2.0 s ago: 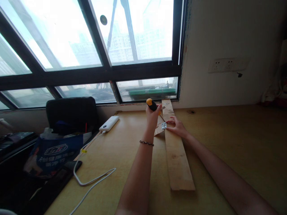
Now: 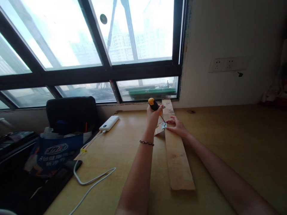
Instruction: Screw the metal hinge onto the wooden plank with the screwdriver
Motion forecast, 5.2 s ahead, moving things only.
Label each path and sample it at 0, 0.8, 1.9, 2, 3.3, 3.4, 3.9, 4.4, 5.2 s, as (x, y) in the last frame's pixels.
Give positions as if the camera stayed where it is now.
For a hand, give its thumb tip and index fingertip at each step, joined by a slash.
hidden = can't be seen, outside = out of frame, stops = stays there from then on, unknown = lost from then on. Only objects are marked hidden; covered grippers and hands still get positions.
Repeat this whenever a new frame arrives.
left hand: (163, 105)/(160, 106) (168, 110)/(160, 105) (166, 108)/(160, 102) (166, 108)/(159, 102) (165, 108)/(159, 102) (164, 108)/(159, 102) (165, 110)/(163, 106) (169, 108)/(157, 104) (163, 108)/(160, 104)

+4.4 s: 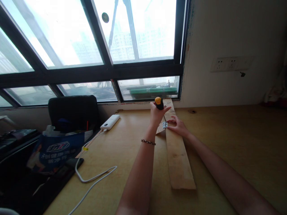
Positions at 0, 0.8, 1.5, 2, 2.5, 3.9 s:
yellow and black screwdriver: (161, 107) (160, 105) (160, 108) (154, 101) (204, 167) (224, 145)
left hand: (170, 107)/(158, 104) (165, 108)/(161, 103) (161, 110)/(163, 105) (158, 106)/(156, 97) (203, 167)/(212, 167) (165, 136)/(164, 140)

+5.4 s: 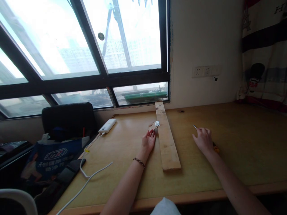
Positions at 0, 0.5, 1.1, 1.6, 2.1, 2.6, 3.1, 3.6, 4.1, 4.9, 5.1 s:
small wooden piece with metal hinge: (152, 127) (151, 125) (150, 123) (152, 121) (150, 123) (151, 122) (152, 121) (162, 119) (163, 122) stops
left hand: (150, 131)/(151, 131) (150, 131)/(150, 128) (155, 131)/(155, 127) (156, 132)/(158, 129) (155, 130)/(152, 124) (156, 131)/(152, 126) (159, 132)/(154, 125) (163, 133)/(162, 127) (163, 134)/(163, 128) (160, 133)/(160, 127) (161, 133)/(161, 128)
right hand: (194, 134)/(196, 130) (161, 129)/(158, 124) (161, 130)/(158, 124) (165, 127)/(163, 120) (165, 128)/(161, 121) (163, 129)/(159, 125) (164, 128)/(160, 122) (166, 128)/(168, 116) (170, 127)/(165, 122) stops

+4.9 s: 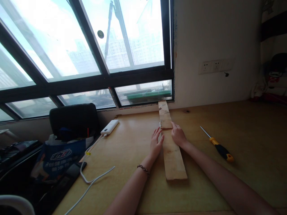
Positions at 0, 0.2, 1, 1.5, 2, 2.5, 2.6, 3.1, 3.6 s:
small wooden piece with metal hinge: (166, 124) (166, 124) (162, 120) (153, 124) (153, 127) (155, 130) stops
left hand: (163, 136)/(163, 130) (164, 136)/(164, 131) (164, 135)/(163, 128) (161, 133)/(158, 126) (158, 132)/(156, 128) (161, 134)/(157, 128) (163, 136)/(158, 130) (165, 140)/(165, 137) (169, 144)/(165, 140)
right hand: (174, 129)/(171, 121) (174, 129)/(170, 122) (171, 126)/(168, 117) (167, 132)/(163, 122) (167, 131)/(163, 124) (169, 131)/(164, 126) (171, 131)/(167, 124) (173, 141)/(172, 141) (177, 141)/(176, 145)

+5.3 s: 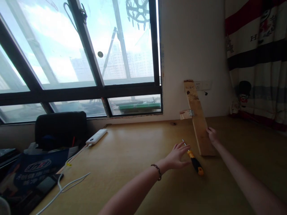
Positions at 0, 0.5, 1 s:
left hand: (194, 162)/(195, 146) (153, 166)/(155, 151) (150, 161)/(153, 158)
right hand: (206, 128)/(205, 130) (205, 137)/(216, 136) (192, 165)/(188, 158)

